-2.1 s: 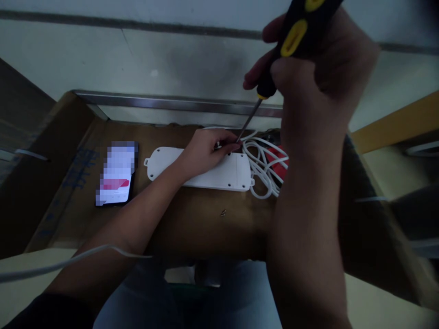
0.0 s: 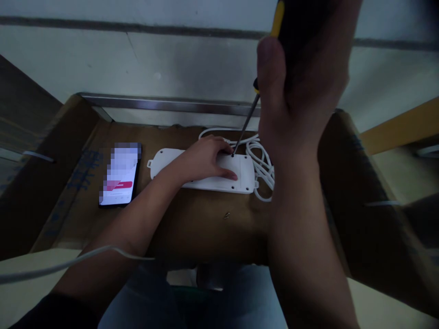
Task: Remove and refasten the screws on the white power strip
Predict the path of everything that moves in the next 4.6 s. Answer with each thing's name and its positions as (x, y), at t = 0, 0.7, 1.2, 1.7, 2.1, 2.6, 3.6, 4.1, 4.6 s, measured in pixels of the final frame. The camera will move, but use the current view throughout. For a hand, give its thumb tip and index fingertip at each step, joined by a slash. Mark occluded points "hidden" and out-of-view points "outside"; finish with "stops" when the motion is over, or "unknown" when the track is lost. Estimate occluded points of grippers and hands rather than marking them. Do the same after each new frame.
right hand: (274, 36)/(287, 5) (267, 43)/(282, 23) (276, 47)/(289, 10) (275, 48)/outside (279, 46)/outside (278, 51)/outside (280, 44)/outside (279, 41)/outside (278, 47)/outside

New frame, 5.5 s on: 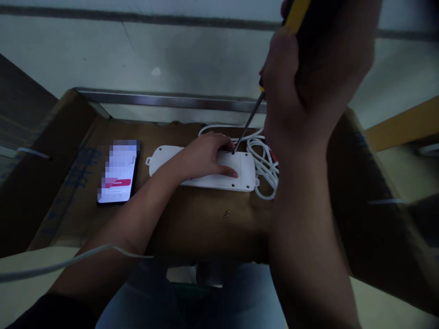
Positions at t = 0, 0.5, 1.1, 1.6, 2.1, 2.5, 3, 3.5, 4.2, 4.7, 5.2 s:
black and yellow screwdriver: (276, 57) (281, 56) (274, 58) (266, 59) (258, 61) (240, 67) (226, 71) (202, 70) (195, 74) (173, 74) (199, 77)
small metal screw: hidden hidden (232, 152) (217, 142) (209, 212) stops
left hand: (236, 176)/(232, 153) (234, 176)/(232, 153) (232, 158)/(232, 152) (215, 143)/(214, 145) (212, 220)/(212, 217) (214, 217)/(216, 212) (173, 115)/(179, 105) (197, 119)/(208, 121) (199, 132)/(203, 125) (201, 173)/(202, 148) (198, 150)/(202, 149)
right hand: (282, 37)/outside (294, 36)/outside unknown

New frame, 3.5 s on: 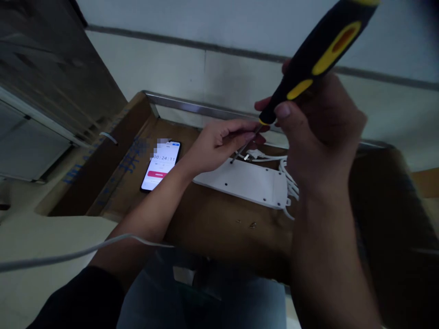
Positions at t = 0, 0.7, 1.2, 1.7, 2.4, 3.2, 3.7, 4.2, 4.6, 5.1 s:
black and yellow screwdriver: (283, 97) (277, 99) (274, 101) (275, 102) (271, 98) (264, 98) (268, 88) (271, 86) (275, 89) (289, 105)
left hand: (257, 134)/(263, 136) (253, 144)/(254, 138) (236, 180)/(239, 157) (242, 159)/(244, 159) (248, 151)/(256, 150) (257, 140)/(237, 145) (256, 143)/(249, 147) (246, 157)/(246, 155) (241, 156)/(244, 155) (241, 162)/(240, 154)
right hand: (277, 110)/(280, 76) (281, 51)/(301, 31) unknown

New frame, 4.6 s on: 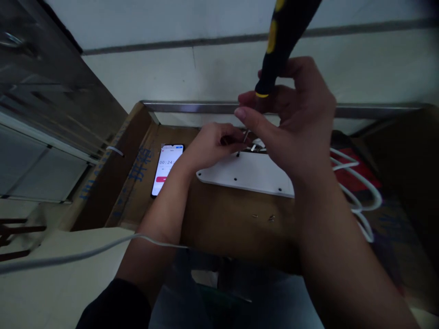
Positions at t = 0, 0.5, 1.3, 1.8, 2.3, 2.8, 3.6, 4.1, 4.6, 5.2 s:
black and yellow screwdriver: (270, 68) (288, 79) (302, 71) (315, 66) (305, 71) (293, 76) (267, 111) (259, 111) (259, 104) (266, 112)
small metal screw: hidden hidden hidden (239, 156) (227, 151) (247, 215) stops
left hand: (246, 147)/(249, 146) (247, 154)/(245, 146) (238, 172)/(240, 151) (235, 160)/(241, 152) (224, 153)/(227, 154) (244, 221)/(250, 219) (240, 202)/(243, 197) (249, 169)/(253, 168) (249, 168)/(247, 168) (258, 180)/(256, 169)
right hand: (238, 113)/(260, 81) (264, 87)/(267, 76) (276, 75)/(279, 67) (295, 61)/(291, 59) unknown

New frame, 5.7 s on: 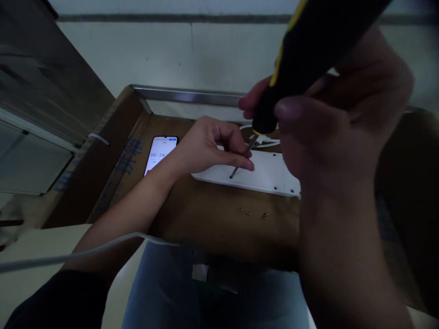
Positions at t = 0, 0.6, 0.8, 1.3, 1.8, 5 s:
black and yellow screwdriver: (281, 93) (268, 96) (276, 96) (275, 87) (283, 86) (270, 82)
left hand: (264, 172)/(237, 160) (254, 179)/(252, 169) (252, 171)/(249, 166) (255, 181)/(242, 161) (252, 168)/(243, 160) (242, 172)/(240, 173)
right hand: (259, 108)/(288, 84) (241, 122)/(264, 80) (232, 139)/(254, 94) (232, 143)/(258, 116) (232, 140)/(253, 101) (338, 44)/(256, 85)

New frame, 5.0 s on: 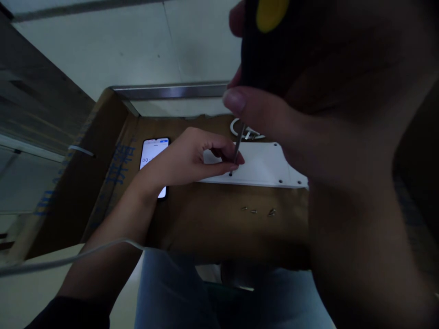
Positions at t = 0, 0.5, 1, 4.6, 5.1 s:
black and yellow screwdriver: (261, 57) (249, 60) (270, 56) (276, 54) (276, 52)

